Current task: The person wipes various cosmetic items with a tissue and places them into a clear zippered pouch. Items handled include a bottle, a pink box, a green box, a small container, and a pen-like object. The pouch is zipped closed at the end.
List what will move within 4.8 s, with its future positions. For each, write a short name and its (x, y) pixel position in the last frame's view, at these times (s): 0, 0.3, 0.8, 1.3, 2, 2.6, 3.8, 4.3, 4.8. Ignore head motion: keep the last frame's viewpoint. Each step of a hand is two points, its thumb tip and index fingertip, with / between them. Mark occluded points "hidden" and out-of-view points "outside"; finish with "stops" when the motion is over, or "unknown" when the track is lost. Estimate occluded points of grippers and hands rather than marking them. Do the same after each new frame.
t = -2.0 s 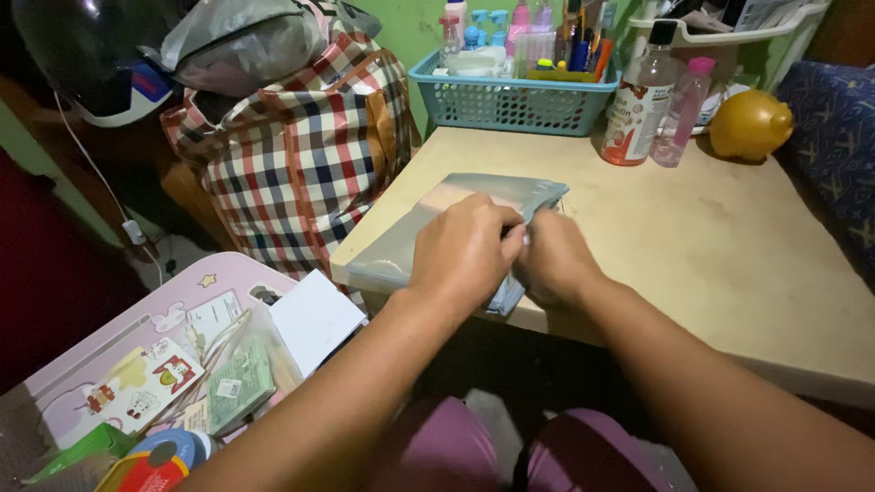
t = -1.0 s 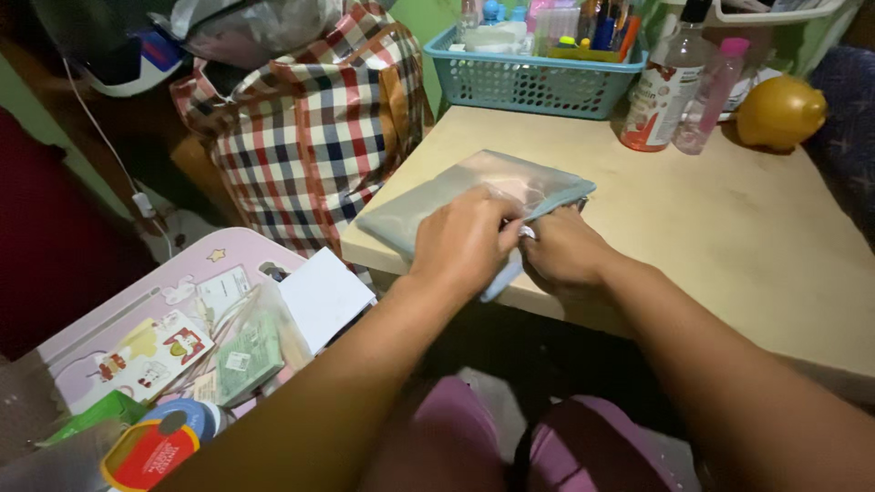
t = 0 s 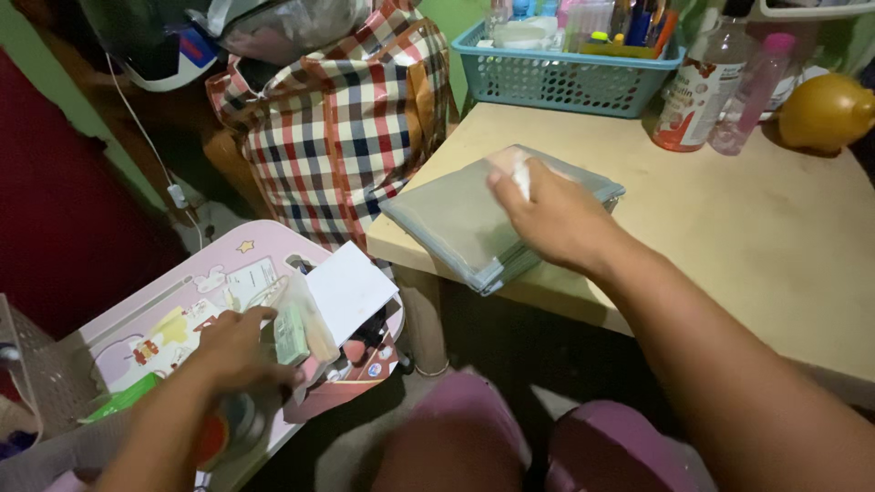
crumpled white tissue: (517, 174) (511, 220) (440, 138) (397, 196) (470, 258) (459, 169) hidden hidden hidden
flat green box: (290, 335) (272, 319) (426, 239) (401, 233) (424, 210) (441, 218) (461, 223) (477, 225) (453, 247)
left hand: (298, 381)/(267, 314) (295, 347)/(243, 324) (391, 197)/(442, 214) (371, 200)/(429, 218) (370, 170)/(422, 180) (409, 184)/(465, 187) (487, 237)/(488, 224) (441, 191)/(456, 208) (432, 179)/(429, 203)
right hand: (489, 180)/(516, 182) (460, 203)/(506, 193) (406, 140)/(435, 141) (407, 209)/(389, 202) (447, 195)/(439, 213) (449, 188)/(452, 188) (457, 160)/(459, 179) (518, 149)/(509, 199) (452, 177)/(465, 226)

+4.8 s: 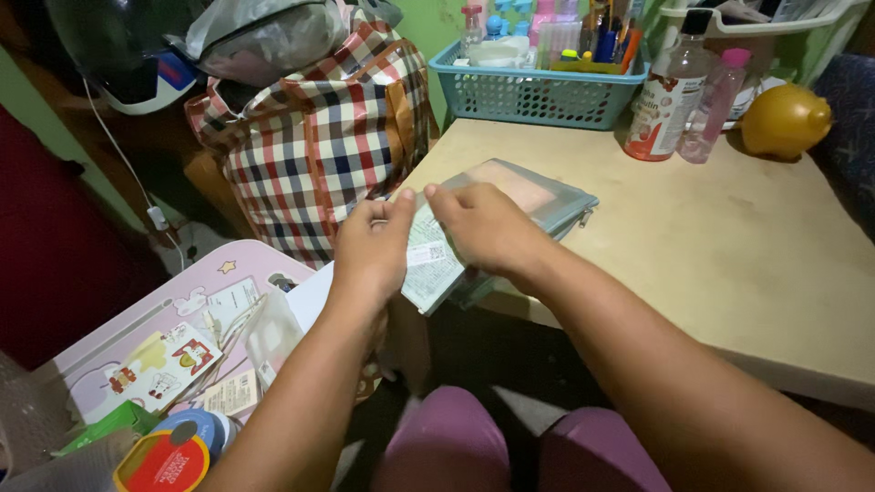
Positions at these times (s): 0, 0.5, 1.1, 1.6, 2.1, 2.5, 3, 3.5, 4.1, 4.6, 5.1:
translucent gray zippered pouch: (517, 198) (517, 198) (517, 198) (465, 207) (480, 196) (484, 205) (485, 212) stops
crumpled white tissue: hidden hidden (548, 185) (645, 225) (609, 248) (558, 247) (566, 230) (548, 230) (527, 221) (510, 213) (511, 240)
flat green box: (429, 260) (463, 241) (500, 222) (578, 212) (555, 234) (519, 192) (520, 193) (520, 193) (516, 188) (506, 181) (508, 178)
left hand: (411, 193)/(409, 216) (456, 224)/(459, 226) (442, 209)/(454, 225) (494, 265)/(481, 250) (508, 216)/(495, 209) (529, 230)/(515, 226) (525, 240)/(517, 234) (523, 233)/(511, 224) (523, 238)/(511, 231) (512, 241)/(502, 235) (504, 243)/(494, 239)
right hand: (431, 190)/(445, 238) (495, 177)/(491, 218) (522, 183)/(520, 212) (609, 187)/(607, 199) (579, 213)/(576, 225) (551, 209)/(546, 209) (562, 212)/(555, 192) (539, 236)/(541, 232) (506, 248)/(494, 229) (496, 243)/(490, 224) (512, 256)/(503, 241)

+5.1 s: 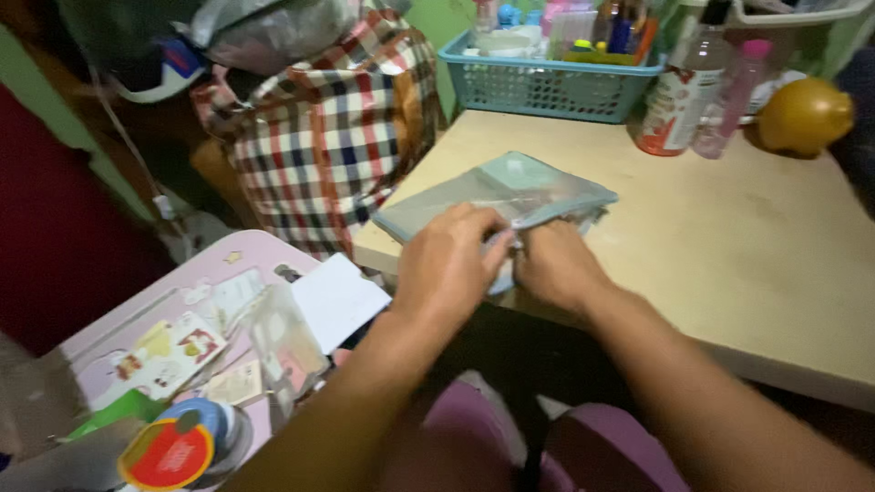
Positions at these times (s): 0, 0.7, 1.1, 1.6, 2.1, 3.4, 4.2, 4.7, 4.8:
translucent gray zippered pouch: (495, 202) (506, 235) stops
crumpled white tissue: (518, 232) (494, 237) (437, 230) (431, 239) (431, 237) (412, 184) (494, 169) (525, 180) (515, 182)
clear bag of makeup brushes: (287, 344) (281, 294) (273, 311) (264, 341) (253, 319) (397, 248) (395, 228) (416, 242) (419, 240)
left hand: (512, 235)/(501, 231) (331, 307)/(286, 292) (311, 330)/(264, 308) (271, 338)/(237, 316) (234, 294)/(250, 307) (360, 195)/(403, 193) (370, 178)/(425, 184) (399, 193)/(428, 192) (405, 188)/(430, 193)
right hand: (518, 248)/(510, 233) (494, 159)/(499, 222) (439, 213)/(449, 225) (434, 224)/(447, 241) (433, 231)/(445, 222) (406, 193)/(391, 172) (442, 140)/(441, 142) (451, 162)/(456, 171) (445, 170)/(450, 172)

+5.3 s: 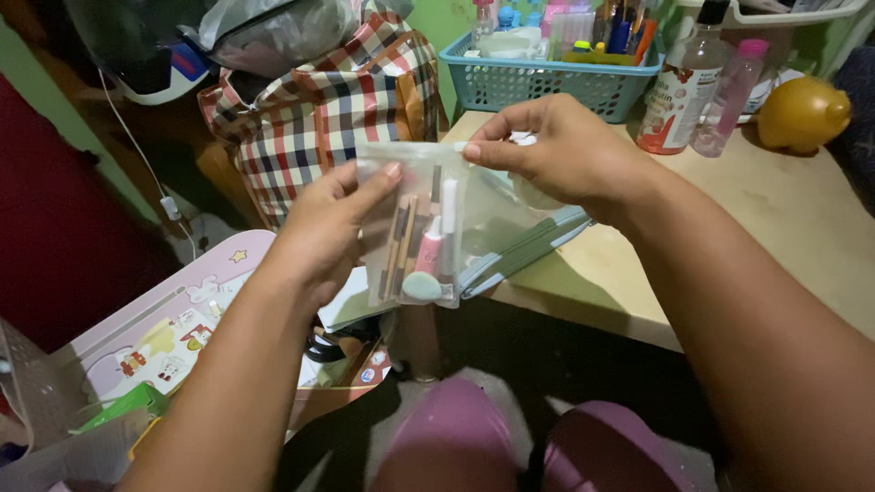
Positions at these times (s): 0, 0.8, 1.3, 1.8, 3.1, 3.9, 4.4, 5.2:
crumpled white tissue: (526, 178) (505, 176) (527, 179) (489, 167) (437, 177) (368, 201) (381, 205) (374, 205)
clear bag of makeup brushes: (414, 225) (430, 232) (443, 211) (441, 195) (435, 237) (392, 184) (371, 188) (385, 181)
left hand: (391, 171)/(406, 174) (437, 144)/(427, 141) (380, 142)/(380, 152) (443, 189)/(398, 136) (421, 186)/(460, 183) (339, 166)/(412, 165) (329, 170)/(397, 164) (343, 170)/(405, 170)
right hand: (468, 156)/(476, 163) (445, 153)/(450, 161) (473, 133)/(479, 143) (462, 108)/(455, 122) (437, 150)/(443, 117) (378, 247)/(368, 195) (396, 254)/(382, 205) (388, 249)/(388, 195)

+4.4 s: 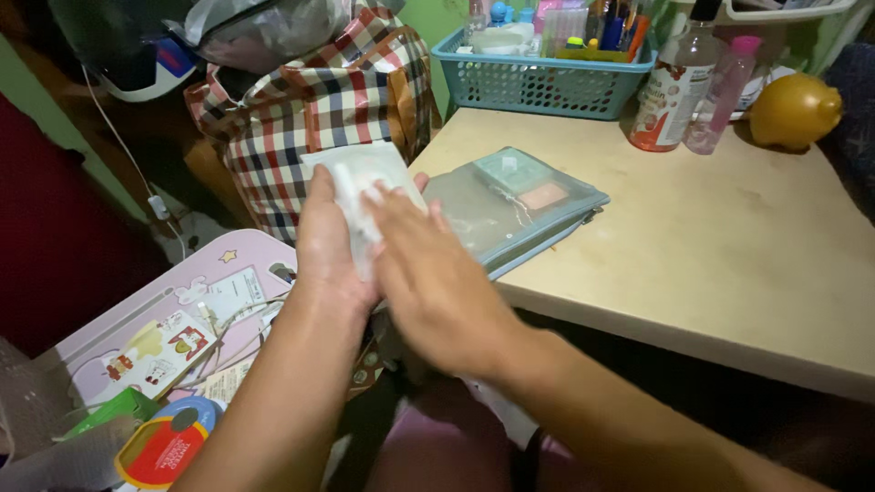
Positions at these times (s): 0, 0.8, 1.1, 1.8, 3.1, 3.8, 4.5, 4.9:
crumpled white tissue: (372, 202) (364, 202) (398, 200) (434, 192) (401, 192) (559, 190) (724, 208) (600, 236)
clear bag of makeup brushes: (362, 184) (377, 177) (388, 200) (406, 192) (376, 174) (499, 279) (645, 255) (558, 237)
left hand: (319, 167)/(388, 159) (334, 166)/(397, 166) (369, 169)/(432, 158) (389, 169)/(391, 153) (356, 169)/(418, 153) (511, 196)/(511, 233) (499, 245)/(494, 235) (521, 230)/(517, 217)
right hand: (387, 251)/(373, 202) (379, 247)/(379, 192) (411, 181)/(403, 145) (418, 201)/(411, 197) (408, 227)/(404, 173) (540, 204)/(545, 235) (678, 222)/(684, 241) (579, 227)/(569, 229)

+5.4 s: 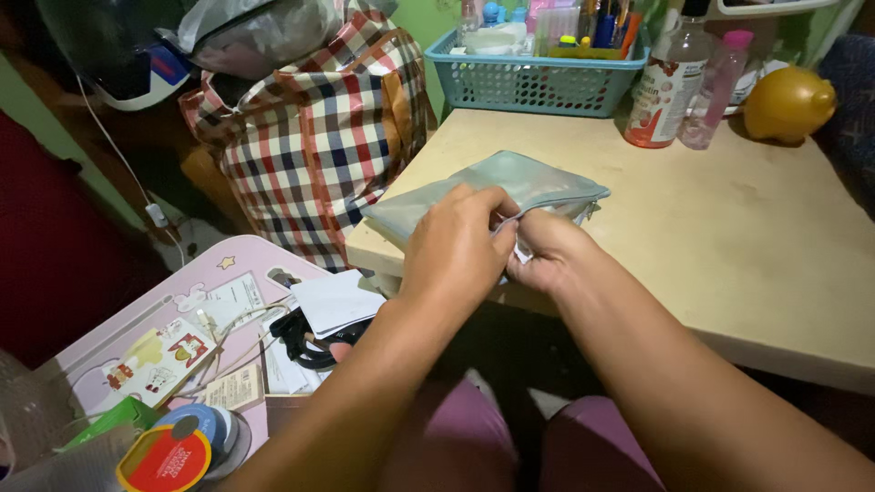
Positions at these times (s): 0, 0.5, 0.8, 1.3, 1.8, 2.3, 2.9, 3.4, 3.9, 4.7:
translucent gray zippered pouch: (485, 198) (487, 198) (487, 203) (471, 225) stops
crumpled white tissue: (524, 251) (547, 241) (564, 226) (572, 223) (538, 182) (528, 198) (557, 179) (469, 304) (464, 281) (524, 270)
clear bag of makeup brushes: (526, 202) (518, 221) (461, 219) stops
pink-tipped makeup brush: (339, 353) (339, 353) (339, 353) (343, 352) (347, 352) (351, 345) (304, 265) (416, 233) (425, 235) (367, 252)
left hand: (512, 226)/(507, 209) (502, 219)/(497, 205) (501, 227)/(495, 214) (398, 245)/(388, 246) (330, 345)/(350, 368) (335, 331)/(357, 348) (288, 260)/(318, 271) (404, 232)/(378, 263) (426, 235)/(455, 247) (410, 246)/(416, 265)
right hand: (503, 213)/(488, 202) (553, 209)/(537, 211) (571, 221)/(560, 212) (583, 225)/(571, 218) (543, 174)/(535, 168) (541, 179)/(532, 178) (562, 168)/(569, 167) (449, 234)/(450, 291) (457, 237)/(460, 294) (498, 252)/(499, 261)

